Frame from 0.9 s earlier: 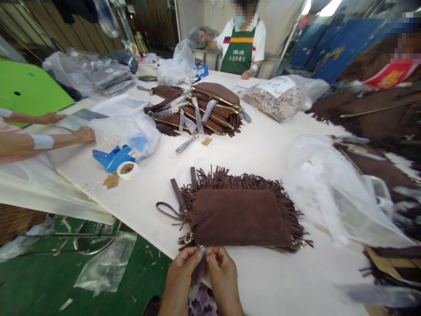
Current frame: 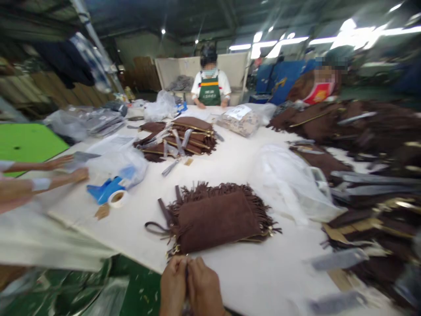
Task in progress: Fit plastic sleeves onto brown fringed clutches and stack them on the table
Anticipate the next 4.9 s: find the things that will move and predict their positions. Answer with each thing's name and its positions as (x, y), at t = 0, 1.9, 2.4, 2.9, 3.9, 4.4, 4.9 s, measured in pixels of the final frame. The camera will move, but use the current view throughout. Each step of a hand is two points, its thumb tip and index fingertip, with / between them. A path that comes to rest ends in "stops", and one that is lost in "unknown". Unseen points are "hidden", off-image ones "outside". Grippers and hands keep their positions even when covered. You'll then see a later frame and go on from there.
clear plastic sleeve: (187, 279) hidden (168, 297) (164, 291) stops

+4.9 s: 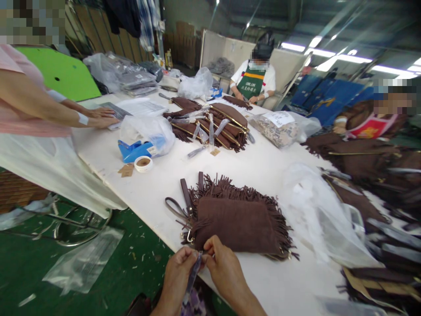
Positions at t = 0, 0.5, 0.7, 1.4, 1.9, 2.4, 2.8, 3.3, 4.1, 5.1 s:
clear plastic sleeve: (194, 272) (194, 273) (193, 276) (193, 279) (194, 283) (197, 286) (198, 285) (201, 288) (202, 276) (198, 291)
left hand: (199, 251)/(198, 260) (199, 253)/(199, 260) (198, 254)/(199, 260) (200, 255)/(198, 257) (202, 259)/(198, 260) (203, 261)/(200, 262) (200, 261)/(201, 262) (203, 263)/(205, 268) (203, 263)/(200, 263) (200, 260)/(192, 275)
right hand: (212, 258)/(207, 251) (209, 259)/(205, 258) (207, 258)/(206, 259) (206, 260)/(201, 265) (202, 262)/(199, 266) (204, 265)/(199, 266) (205, 267)/(198, 264) (209, 272)/(201, 264) (202, 279)/(202, 264) (199, 275)/(202, 271)

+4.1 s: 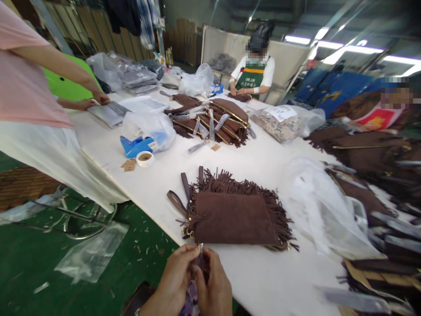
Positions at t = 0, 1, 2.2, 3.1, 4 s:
clear plastic sleeve: (201, 262) (200, 275) (201, 273) (203, 266) (204, 250)
left hand: (201, 250)/(198, 250) (199, 246)/(191, 260) (200, 251)/(199, 258) (201, 244)/(198, 250) (186, 241)/(192, 232)
right hand: (200, 264)/(201, 251) (197, 259)/(200, 257) (207, 275)/(203, 285) (213, 277)/(207, 282) (231, 253)/(224, 237)

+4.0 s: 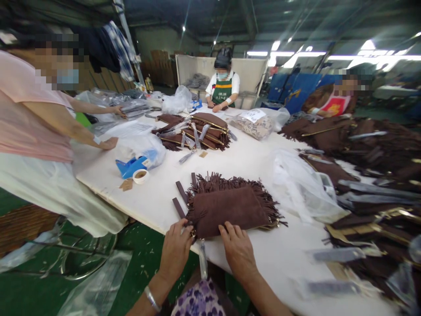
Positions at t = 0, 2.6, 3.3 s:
brown fringed clutch: (227, 210) (238, 198) (238, 198)
left hand: (188, 236)/(193, 228) (263, 228)/(257, 237) (286, 248)/(276, 254)
right hand: (229, 237)/(221, 225) (307, 232)/(308, 236) (295, 269)/(282, 276)

